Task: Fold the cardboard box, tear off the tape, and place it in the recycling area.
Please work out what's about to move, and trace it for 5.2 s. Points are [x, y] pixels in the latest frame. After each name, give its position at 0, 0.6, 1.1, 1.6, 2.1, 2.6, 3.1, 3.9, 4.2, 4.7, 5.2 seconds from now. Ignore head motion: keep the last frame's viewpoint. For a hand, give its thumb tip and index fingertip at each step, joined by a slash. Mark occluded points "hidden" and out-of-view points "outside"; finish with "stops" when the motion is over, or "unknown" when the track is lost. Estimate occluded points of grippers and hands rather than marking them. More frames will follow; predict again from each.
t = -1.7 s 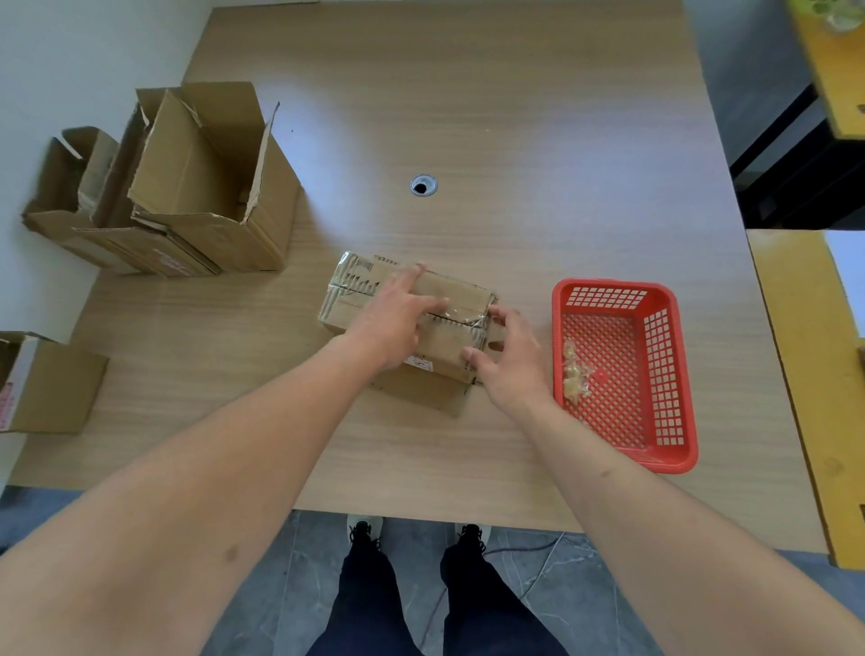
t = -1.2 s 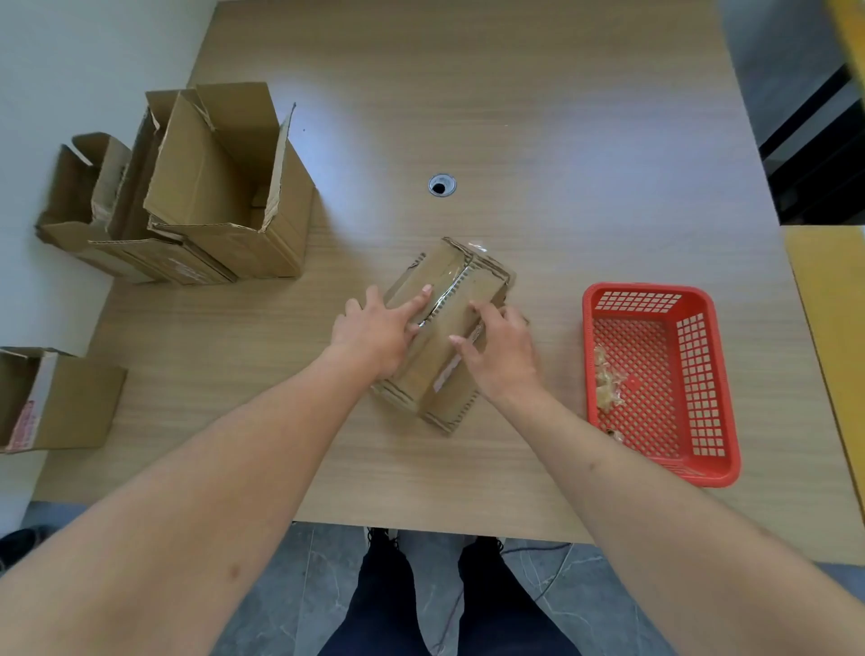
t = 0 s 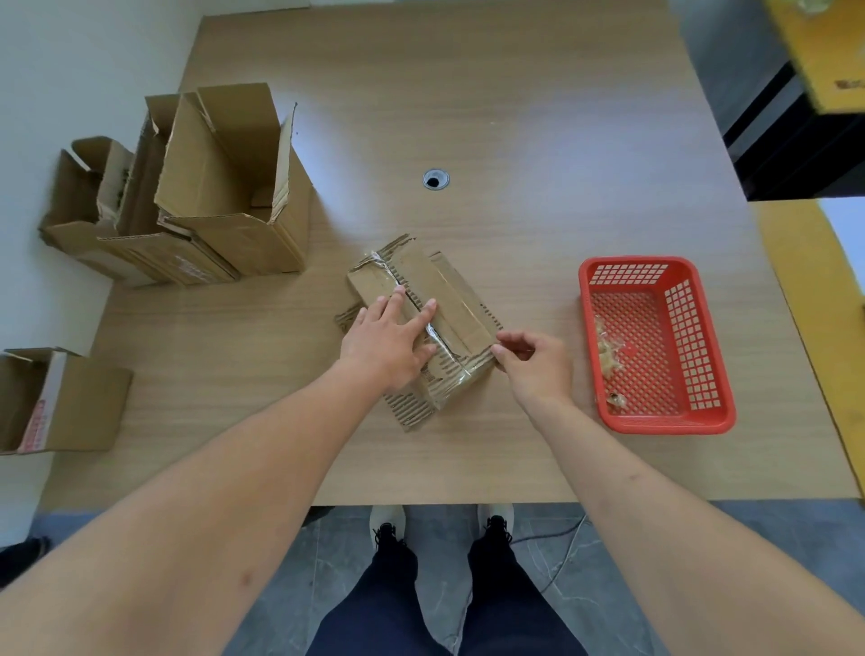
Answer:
short piece of clear tape: [472, 365] [488, 359] [493, 352] [488, 351] [484, 350] [478, 351] [483, 353] [487, 351] [477, 362] stops
left hand: [435, 340]/[431, 296] [427, 361]/[472, 314] [441, 343]/[474, 303] [439, 345]/[474, 301] [431, 362]/[478, 310] [459, 343]/[475, 311] [448, 356]/[483, 332] [465, 352]/[486, 327] stops
right hand: [492, 352]/[494, 341] [502, 354]/[507, 346] [499, 353]/[505, 361] [496, 351]/[502, 357] [494, 350]/[488, 334] [484, 358]/[483, 354] [494, 357]/[489, 352] [491, 351]/[494, 349] [474, 362]/[489, 349] [497, 367]/[493, 364] [485, 347]/[499, 356]

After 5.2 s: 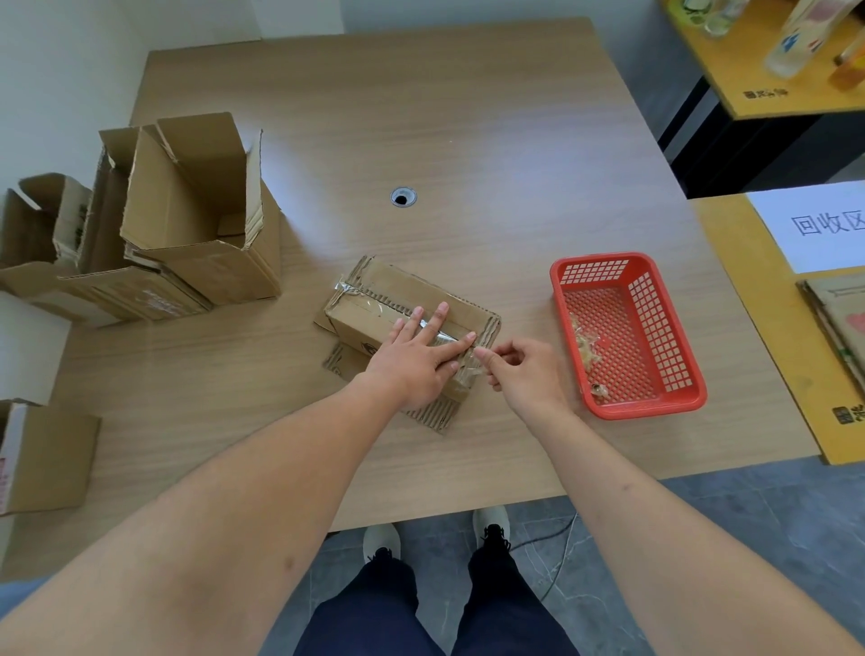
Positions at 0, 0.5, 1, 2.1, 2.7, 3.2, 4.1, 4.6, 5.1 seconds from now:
small cardboard box with white label: [407, 334] [405, 334] [402, 335] [402, 335] [401, 335] [430, 335] [465, 329] [465, 324] [455, 311]
short piece of clear tape: [470, 365] [471, 373] [466, 365] [464, 382] [477, 394] [520, 352] [592, 329] hidden hidden
left hand: [457, 357]/[472, 328] [457, 357]/[472, 328] [460, 357]/[471, 327] [457, 358]/[470, 326] [457, 359]/[470, 327] [486, 359]/[498, 326] [530, 368]/[514, 331] [506, 401]/[502, 320] [462, 387]/[456, 341]
right hand: [474, 350]/[488, 358] [463, 385]/[478, 382] [477, 378]/[464, 365] [455, 393]/[474, 388] [482, 396]/[477, 404] [531, 358]/[538, 347] [595, 346]/[590, 342] [508, 380]/[508, 372] [484, 333]/[484, 347]

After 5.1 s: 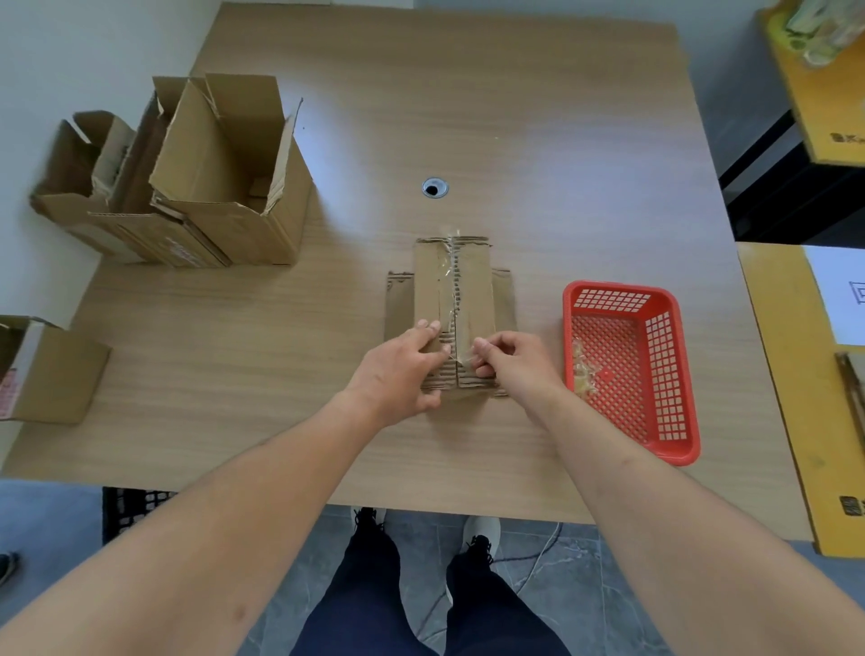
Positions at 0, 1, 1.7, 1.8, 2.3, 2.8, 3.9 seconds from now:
small cardboard box with white label: [453, 315] [448, 311] [448, 312] [448, 312] [445, 323] [424, 329] [421, 333]
long strip of clear tape: [451, 298] [457, 303] [459, 307] [459, 310] [453, 313] [456, 302] [441, 327]
left hand: [443, 391]/[448, 344] [445, 367]/[437, 355] [451, 375]/[452, 342] [456, 387]/[451, 340] [412, 383]/[436, 354] [437, 373]/[419, 309] [417, 370]/[423, 307]
right hand: [477, 343]/[475, 356] [452, 367]/[444, 354] [472, 336]/[475, 331] [474, 339]/[471, 322] [460, 358]/[448, 354] [455, 331]/[460, 305] [422, 328]/[425, 323]

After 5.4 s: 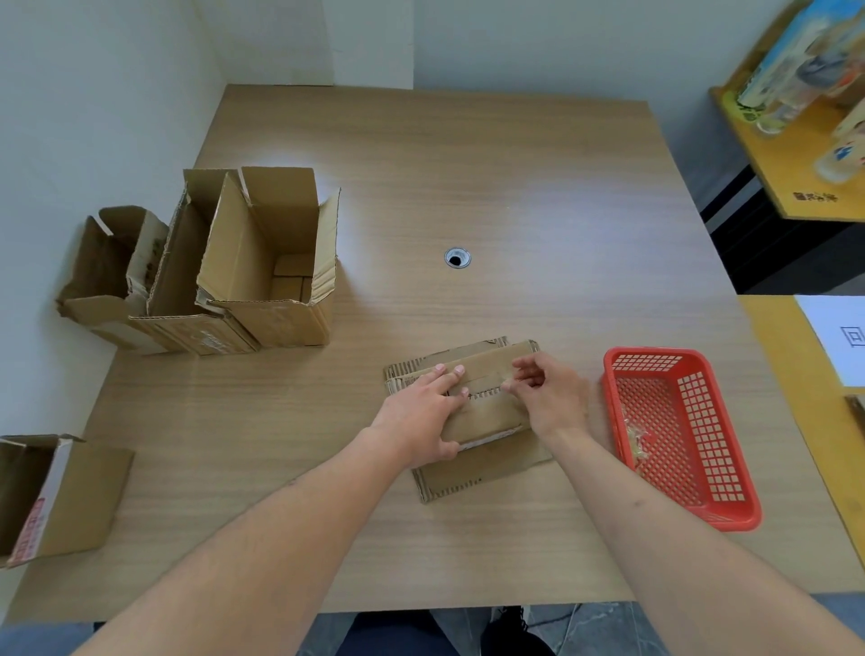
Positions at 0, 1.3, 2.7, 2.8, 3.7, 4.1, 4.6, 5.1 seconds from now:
small cardboard box with white label: [470, 410] [475, 406] [479, 399] [480, 399] [478, 393] [503, 403] [520, 415] [521, 423]
long strip of clear tape: [501, 388] [516, 380] [555, 366] [558, 366] [568, 370] [638, 387] [647, 427] hidden
left hand: [460, 442]/[469, 383] [498, 407]/[491, 373] [498, 408]/[513, 380] [499, 410]/[512, 380] [530, 417]/[538, 369] [559, 428]/[567, 379] [575, 445]/[581, 391] [572, 453]/[564, 404]
right hand: [503, 389]/[510, 371] [514, 387]/[510, 363] [566, 367]/[564, 360] [569, 368]/[566, 360] [559, 369]/[578, 380] [634, 389]/[643, 388] [662, 426]/[657, 403] [619, 420]/[597, 400]

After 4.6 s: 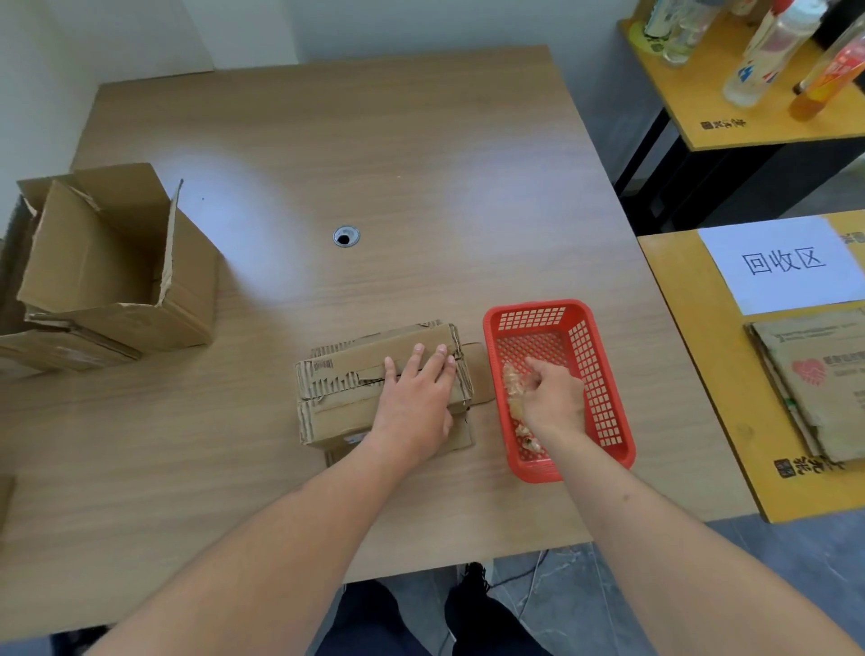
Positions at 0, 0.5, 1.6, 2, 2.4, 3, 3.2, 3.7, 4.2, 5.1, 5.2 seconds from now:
small cardboard box with white label: [387, 388] [382, 397] [358, 431] [359, 429] [335, 427] [320, 412] [320, 400] [328, 409] [330, 415] [327, 417] [310, 422]
left hand: [444, 411]/[448, 356] [428, 420]/[422, 372] [317, 417]/[321, 407] [321, 476]/[286, 433] [282, 444]/[232, 421] [228, 422]/[219, 396] [227, 403]/[197, 370] [247, 400]/[222, 360] [284, 424]/[250, 386] [301, 448]/[282, 401] [288, 453]/[262, 407]
right hand: [532, 379]/[531, 357] [482, 380]/[463, 363] [406, 413]/[412, 374] [385, 397]/[448, 349] [429, 354]/[420, 364] [380, 420]/[410, 349] [411, 355]/[421, 340] [409, 365]/[432, 331] [405, 395]/[411, 368] [344, 444]/[375, 379] [352, 457]/[385, 382]

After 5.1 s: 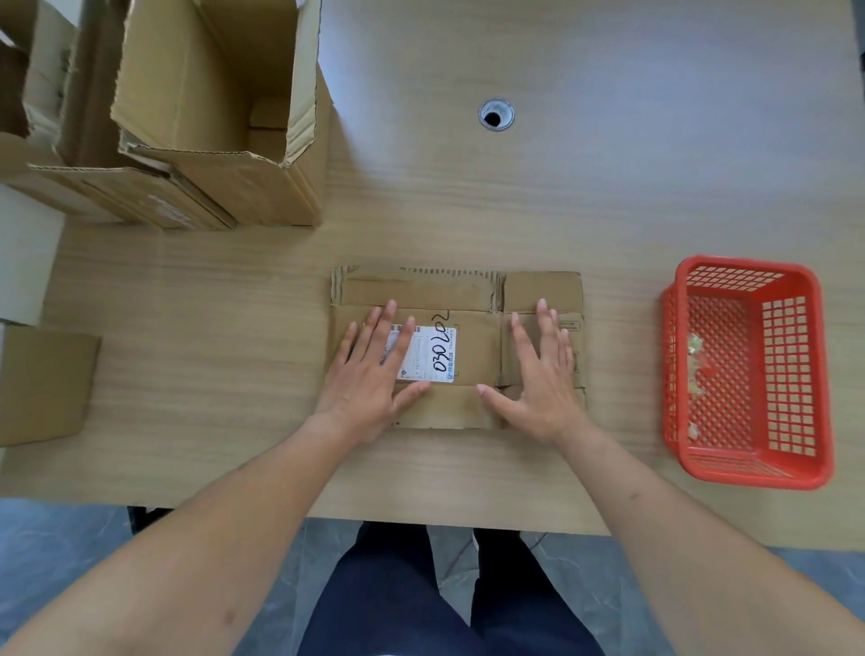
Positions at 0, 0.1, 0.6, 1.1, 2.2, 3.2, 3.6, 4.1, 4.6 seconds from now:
small cardboard box with white label: [457, 348] [438, 349] [437, 353] [437, 362] outside outside outside outside outside
left hand: [423, 377]/[403, 317] [408, 380]/[380, 319] [379, 384]/[331, 343] [391, 419]/[323, 342] [738, 372]/[724, 156] outside outside outside outside
right hand: [479, 385]/[519, 315] [486, 402]/[530, 321] [491, 407]/[536, 335] [506, 411]/[545, 328] outside outside outside outside outside

